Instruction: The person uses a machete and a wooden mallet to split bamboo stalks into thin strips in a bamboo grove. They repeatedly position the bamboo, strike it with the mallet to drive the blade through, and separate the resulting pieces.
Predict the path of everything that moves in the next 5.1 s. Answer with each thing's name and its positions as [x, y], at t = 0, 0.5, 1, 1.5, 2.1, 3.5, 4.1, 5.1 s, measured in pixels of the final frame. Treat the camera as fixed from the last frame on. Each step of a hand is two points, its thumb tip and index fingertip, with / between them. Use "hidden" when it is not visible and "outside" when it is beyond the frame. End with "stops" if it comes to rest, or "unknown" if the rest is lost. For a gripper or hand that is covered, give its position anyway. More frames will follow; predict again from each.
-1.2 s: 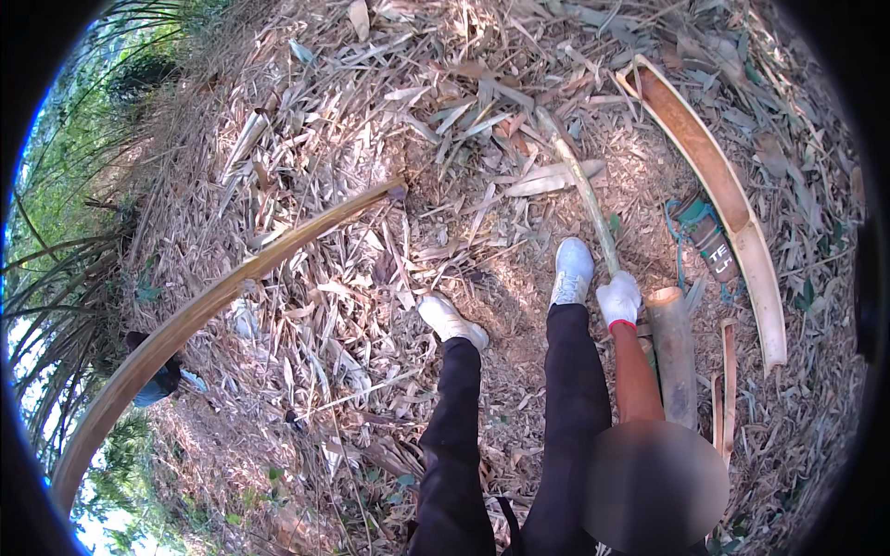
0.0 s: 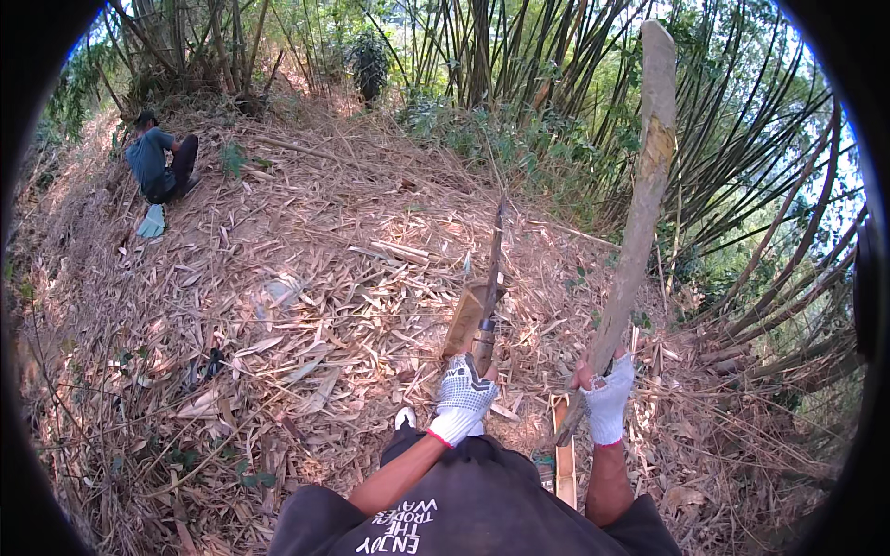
wooden stick mallet: [637, 236] [644, 193] [531, 205] [529, 235] [536, 232] [510, 264] [501, 282] [480, 318]
machete: [491, 292] [494, 298] [505, 295] [501, 303] [498, 301] [458, 326] [443, 316] [448, 321]
long brown bamboo slab: [467, 320] [471, 323] [476, 323] [472, 319] [477, 316] [463, 307] [456, 270] [461, 272]
left hand: [494, 368]/[469, 356] [497, 368]/[474, 353] [504, 364]/[482, 358] [501, 362]/[476, 354] [490, 364]/[470, 355] [455, 373]/[440, 368] [447, 351]/[434, 345] [442, 364]/[432, 357]
right hand: [580, 363]/[596, 339] [595, 338]/[610, 325] [599, 351]/[614, 333] [597, 345]/[610, 324] [587, 339]/[599, 323] [528, 335]/[536, 324] [513, 325]/[521, 322] [504, 349]/[512, 345]

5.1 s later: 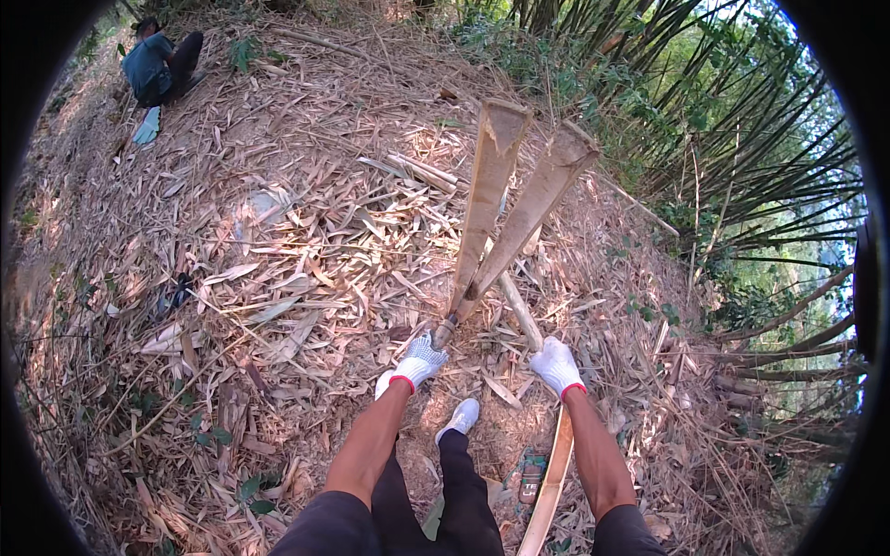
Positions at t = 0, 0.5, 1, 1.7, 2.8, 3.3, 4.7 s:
wooden stick mallet: [512, 295] [519, 317] [507, 456] [522, 485] [522, 485] hidden hidden
machete: [464, 299] [455, 320] [461, 333] [453, 344] [483, 405] stops
long brown bamboo slab: [498, 222] [519, 245] [503, 249] [557, 304] [525, 384] [517, 394] [560, 460]
left hand: [445, 346]/[434, 332] [447, 362]/[435, 349] [455, 365]/[441, 356] [455, 377]/[439, 369] [423, 340]/[434, 311] [475, 524]/[462, 504] [613, 446]/[582, 438]
right hand: [534, 351]/[545, 346] [532, 374]/[541, 373] [492, 501]/[500, 504] [623, 232]/[627, 217] [601, 340]/[577, 334] [547, 460]/[562, 456] [618, 440]/[628, 436]

